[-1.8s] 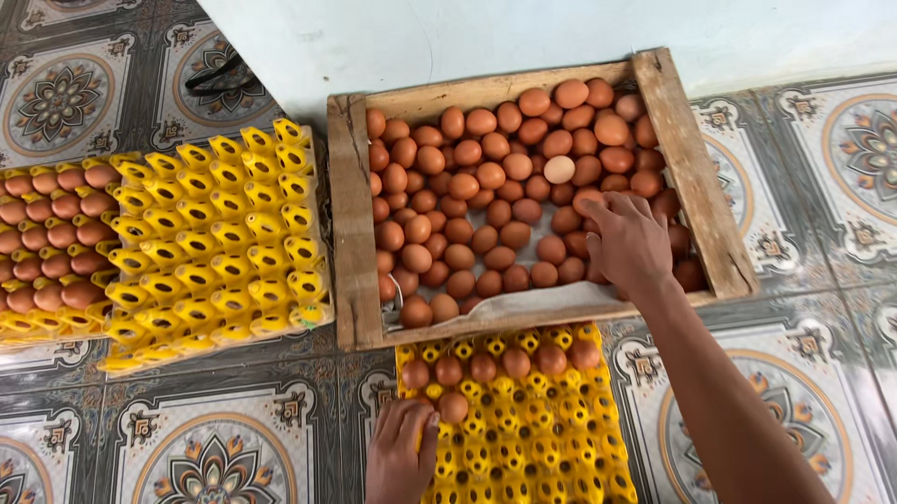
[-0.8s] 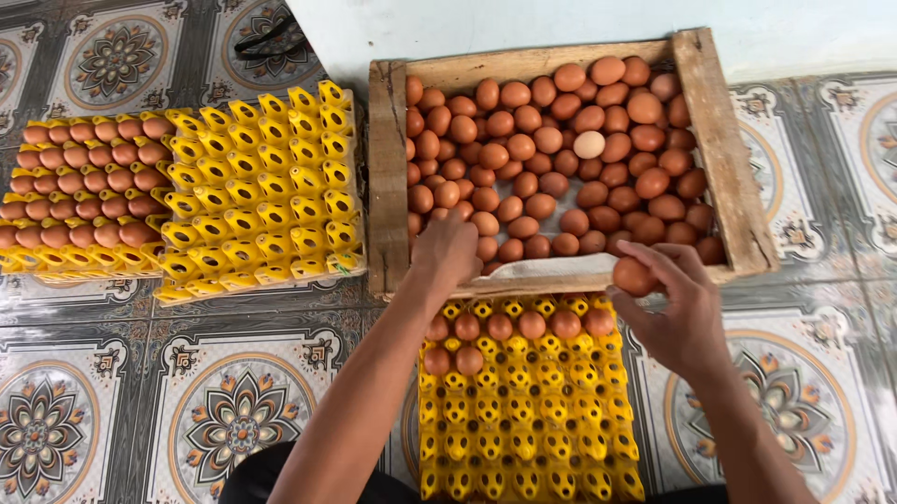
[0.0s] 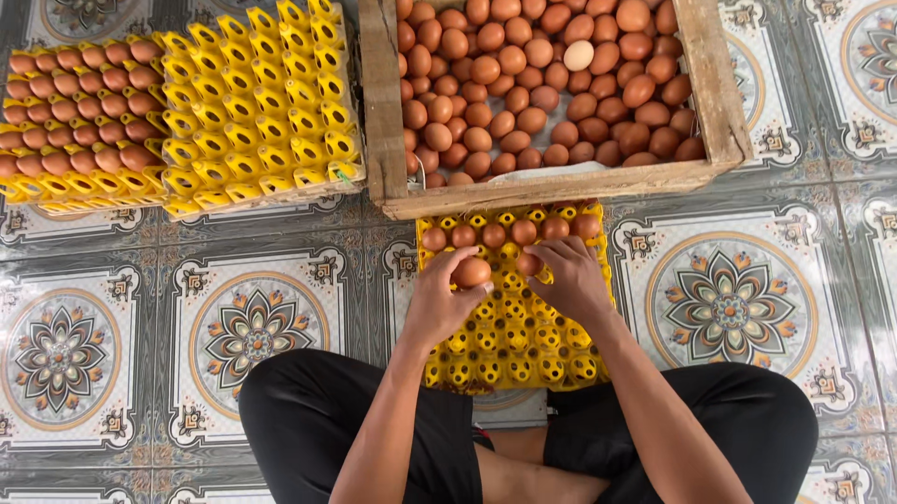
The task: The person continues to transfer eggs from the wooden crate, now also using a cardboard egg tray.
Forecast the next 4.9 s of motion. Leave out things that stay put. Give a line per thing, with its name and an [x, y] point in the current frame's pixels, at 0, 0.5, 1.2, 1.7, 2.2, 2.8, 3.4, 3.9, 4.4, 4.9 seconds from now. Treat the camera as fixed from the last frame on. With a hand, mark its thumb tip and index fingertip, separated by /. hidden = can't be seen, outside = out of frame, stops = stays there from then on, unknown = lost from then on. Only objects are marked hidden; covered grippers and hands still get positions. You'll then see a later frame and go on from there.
pale cream egg: [579, 56] [579, 56] [579, 56] [579, 56] [579, 56] [576, 57] [621, 87] [626, 226] [590, 252] [585, 253]
brown egg: [472, 272] [483, 265] [498, 264] stops
brown egg: hidden hidden hidden hidden hidden hidden [491, 72] [530, 219] [536, 291] [553, 265]
left hand: [489, 284]/[478, 246] [497, 281]/[487, 248] [499, 278]/[499, 254] [501, 274]/[503, 257] [505, 245]/[495, 250] [489, 99]/[489, 87] [495, 89]/[491, 62] [546, 241]/[539, 198] [552, 310]/[542, 274] [561, 283]/[564, 250]
right hand: [533, 277]/[527, 250] [532, 276]/[527, 251] [582, 243]/[582, 222] [579, 238]/[578, 237] [609, 128]/[602, 108] [585, 67]/[572, 50] [601, 107]/[629, 58] [611, 245]/[624, 208] [593, 267]/[586, 242] [596, 264]/[586, 235]

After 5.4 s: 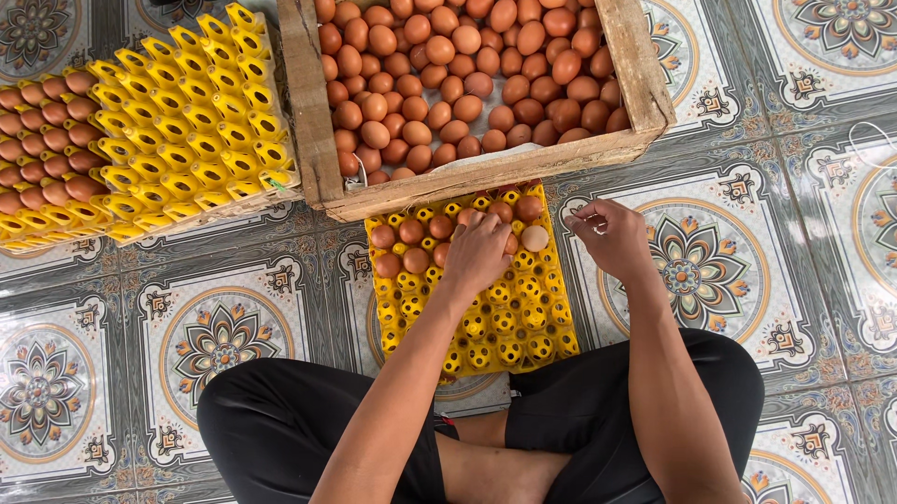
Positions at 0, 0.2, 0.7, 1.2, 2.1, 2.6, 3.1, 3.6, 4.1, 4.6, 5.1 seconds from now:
brown egg: hidden hidden hidden hidden [579, 116] [566, 102] [575, 139] [516, 247] [530, 267] [536, 263] [544, 269]
brown egg: hidden hidden hidden hidden [444, 14] [422, 18] [448, 68] [427, 279] [441, 321] [451, 344] [493, 302]
left hand: [510, 258]/[506, 237] [511, 249]/[510, 237] [504, 252]/[505, 240] [501, 249]/[510, 243] [474, 136]/[472, 137] [447, 65]/[448, 43] [462, 93]/[457, 68] [449, 291]/[441, 261] [459, 324]/[447, 296] [466, 346]/[453, 319] [507, 309]/[502, 279]
right hand: [573, 224]/[578, 221] [565, 225]/[569, 223] [560, 227]/[560, 222] [555, 225]/[557, 224] [570, 114]/[561, 125] [551, 116]/[568, 92] [561, 147]/[568, 133] [503, 263]/[506, 232] [527, 287]/[522, 257] [545, 273]/[537, 254] [579, 304]/[581, 277]

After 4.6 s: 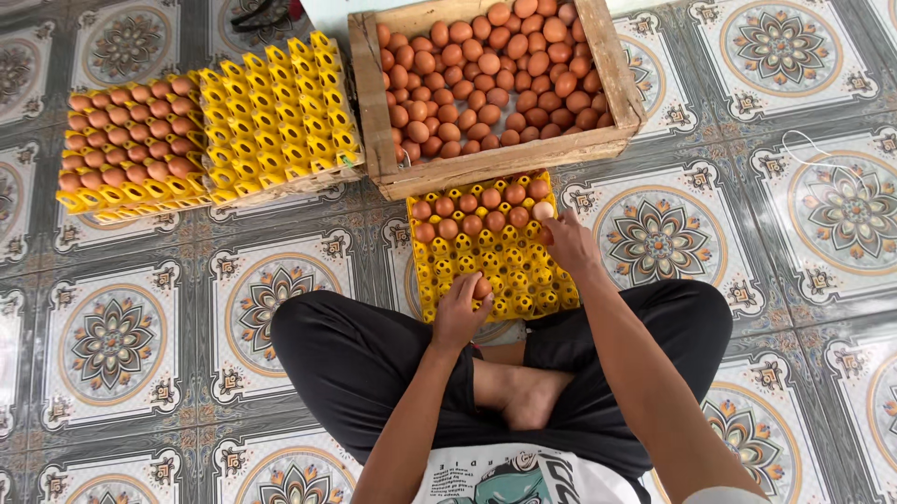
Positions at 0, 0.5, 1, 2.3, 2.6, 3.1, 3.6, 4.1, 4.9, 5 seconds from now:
brown egg: [481, 287] [514, 255] [522, 243] stops
brown egg: [554, 29] [554, 29] [554, 29] [554, 29] [560, 28] [586, 42] [594, 39] [559, 162] [502, 244] [500, 244]
brown egg: hidden hidden hidden hidden hidden [507, 25] [525, 37] [481, 179] [457, 286] [457, 284]
left hand: [491, 293]/[480, 273] [524, 262]/[519, 241] [528, 251]/[533, 238] [481, 149]/[479, 149] [483, 145]/[479, 139] [520, 52]/[522, 23] [529, 55]/[531, 39] [492, 196]/[481, 171] [467, 294]/[460, 273] [467, 292]/[461, 271]
right hand: [551, 242]/[545, 228] [578, 262]/[580, 242] [569, 264]/[572, 256] [569, 78]/[572, 61] [553, 42]/[554, 23] [580, 61]/[581, 26] [584, 50]/[603, 27] [549, 173]/[560, 149] [507, 257]/[500, 238] [505, 257]/[497, 237]

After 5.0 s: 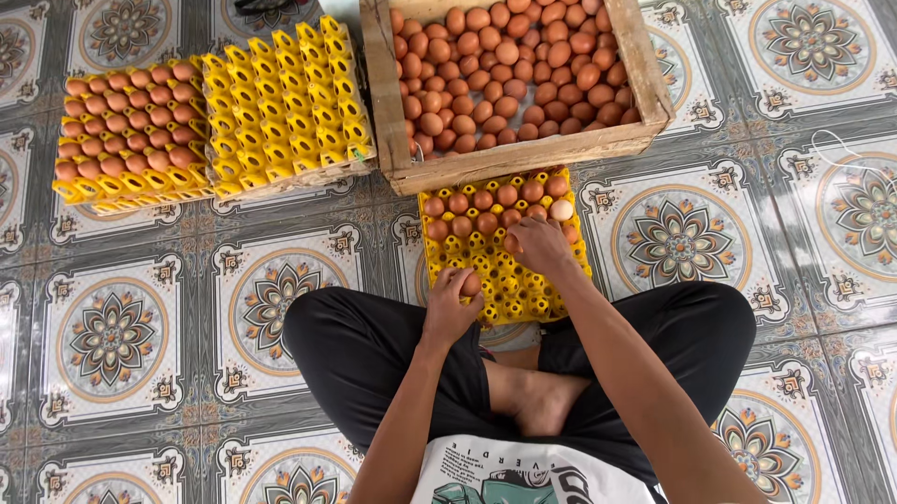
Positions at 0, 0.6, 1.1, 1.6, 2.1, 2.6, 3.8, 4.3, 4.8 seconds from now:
brown egg: [469, 284] [491, 249] stops
left hand: [479, 292]/[473, 270] [493, 256]/[494, 235] [493, 265]/[493, 243] [521, 255]/[514, 238] [492, 243]/[495, 230] [441, 238]/[443, 221] [469, 230]/[469, 220] [509, 134]/[508, 138] [523, 23]/[521, 14]
right hand: [517, 255]/[510, 235] [577, 262]/[585, 241] [560, 252]/[562, 237] [541, 248]/[548, 235] [540, 250]/[545, 234] [500, 262]/[493, 250] [545, 225]/[551, 230] [587, 30]/[581, 20] [573, 46]/[576, 31]

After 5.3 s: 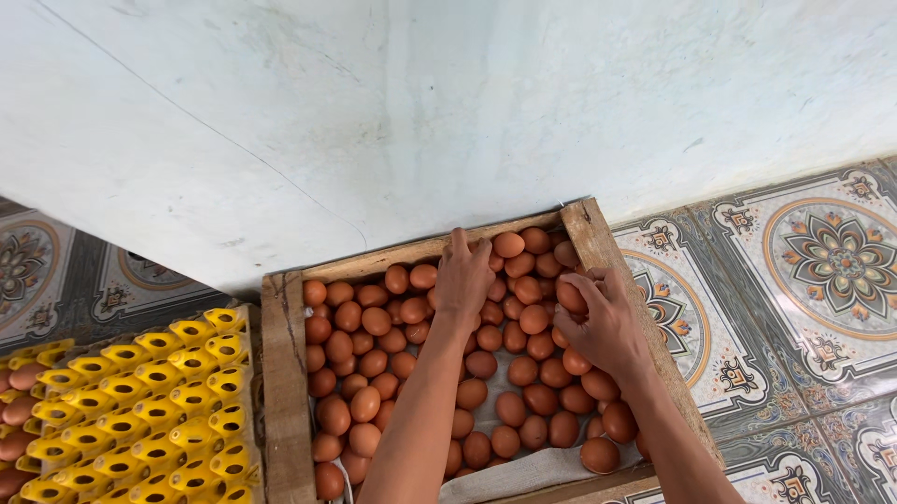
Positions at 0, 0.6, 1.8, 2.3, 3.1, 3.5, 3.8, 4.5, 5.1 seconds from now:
brown egg: [572, 294] [575, 443] outside outside stops
brown egg: [474, 252] [450, 501] outside outside hidden hidden hidden outside outside
left hand: [484, 266]/[481, 247] outside/[448, 466] outside outside outside outside outside outside [392, 485]/[388, 474]
right hand: [559, 310]/[563, 278] [551, 457]/[565, 401] outside outside outside outside outside [485, 435]/[489, 426] [453, 328]/[460, 294]

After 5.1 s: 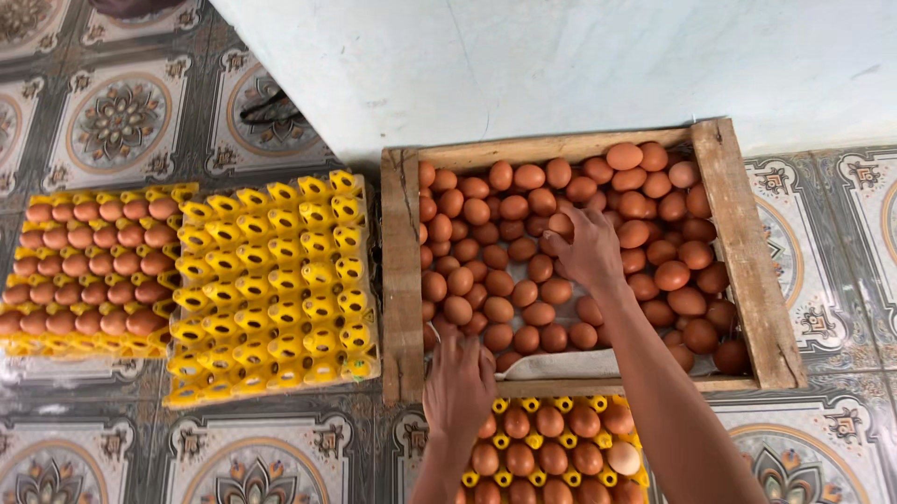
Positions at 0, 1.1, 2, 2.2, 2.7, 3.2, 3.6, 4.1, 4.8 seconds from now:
brown egg: [559, 225] outside outside outside outside outside outside hidden hidden
brown egg: hidden hidden hidden hidden hidden hidden hidden [523, 247] [539, 259]
left hand: [482, 354]/[478, 346] outside/[470, 485] outside outside/[463, 498] outside outside outside [482, 364]/[477, 366] [475, 318]/[471, 290]
right hand: [548, 235]/[560, 204] outside outside outside outside outside [552, 491]/outside [515, 250]/[521, 219] [533, 274]/[529, 251]

